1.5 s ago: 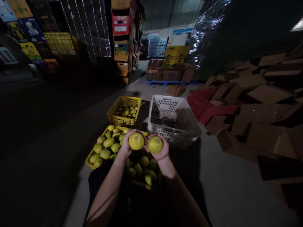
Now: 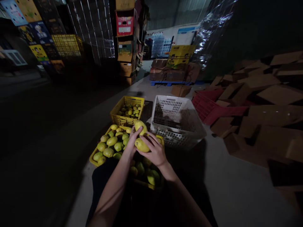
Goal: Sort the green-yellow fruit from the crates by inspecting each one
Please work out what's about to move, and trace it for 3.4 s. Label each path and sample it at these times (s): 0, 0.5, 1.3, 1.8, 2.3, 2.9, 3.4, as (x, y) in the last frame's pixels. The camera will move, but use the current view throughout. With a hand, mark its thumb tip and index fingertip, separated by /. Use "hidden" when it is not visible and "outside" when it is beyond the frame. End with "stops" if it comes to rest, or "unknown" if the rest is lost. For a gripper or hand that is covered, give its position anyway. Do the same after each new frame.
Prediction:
smooth yellow lemon: (142, 146) (156, 135) (157, 142) (157, 141) (156, 137) (153, 138) (153, 139)
green-yellow oval lemon: hidden (140, 129) (137, 139) (137, 139) (136, 133) stops
right hand: (140, 148)/(140, 137) (151, 139)/(159, 127) (162, 133)/(154, 132) (162, 132)/(155, 131) (161, 131)/(158, 130) (156, 132)/(153, 132) (155, 132)/(151, 132)

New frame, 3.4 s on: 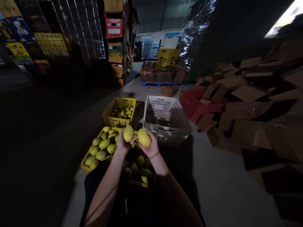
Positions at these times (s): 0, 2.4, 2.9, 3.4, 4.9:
smooth yellow lemon: (144, 138) (183, 149) (176, 135) (169, 123) (169, 123)
right hand: (146, 131)/(142, 132) (168, 133)/(165, 134) unknown

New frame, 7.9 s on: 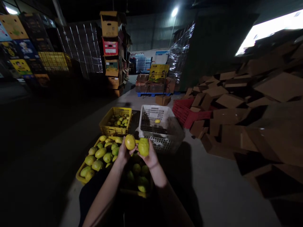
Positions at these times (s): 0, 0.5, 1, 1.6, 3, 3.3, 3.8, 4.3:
left hand: (125, 137)/(133, 138) (124, 138)/(129, 139) (124, 136)/(131, 137) (123, 137)/(126, 132) stops

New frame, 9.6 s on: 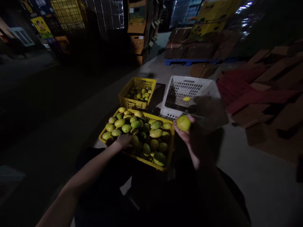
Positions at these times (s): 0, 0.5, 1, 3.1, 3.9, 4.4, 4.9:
round green lemon: (184, 123) (173, 128) (170, 127) (164, 118) (157, 111) (145, 109) (152, 107)
large blemished yellow lemon: (134, 142) (135, 139) (150, 122) (150, 114) (152, 118) (155, 117) (171, 112)
left hand: (132, 147)/(132, 138) (136, 152)/(139, 136) (154, 134)/(149, 109) (146, 110)/(150, 109) (149, 110)/(154, 111) (144, 104)/(148, 106) (156, 111)/(148, 106)
right hand: (184, 117)/(184, 118) (171, 120)/(173, 121) (172, 117)/(168, 122) (170, 109)/(160, 116) (152, 119)/(155, 109) (149, 121)/(158, 109) (164, 116)/(178, 109)

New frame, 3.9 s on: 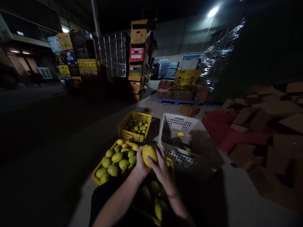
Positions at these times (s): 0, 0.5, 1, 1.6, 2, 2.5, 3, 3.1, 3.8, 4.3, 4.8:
round green lemon: (152, 148) (141, 145) (148, 144) (156, 146) (144, 145) (144, 149) (146, 153) (145, 152) (144, 150) (143, 146) (143, 145)
large blemished yellow lemon: (149, 155) (151, 154) (165, 150) (174, 153) (173, 156) (165, 158) (164, 160) (164, 159) (164, 156) (163, 157) (161, 157)
left hand: (145, 146)/(150, 147) (141, 140)/(144, 142) (151, 148)/(144, 142) (150, 145)/(153, 140) (140, 140)/(148, 142) (141, 142)/(146, 141) (144, 144)/(149, 142) (143, 144)/(148, 141) (141, 141)/(146, 142) (139, 140)/(144, 141) (138, 140)/(143, 139)
right hand: (148, 156)/(150, 146) (146, 158)/(153, 146) (159, 154)/(170, 148) (181, 156)/(178, 151) (180, 151)/(172, 151) (173, 150)/(163, 150) (172, 149)/(160, 151) (171, 150)/(161, 151) (170, 149)/(161, 149) (167, 150)/(162, 149) (166, 151)/(161, 150)

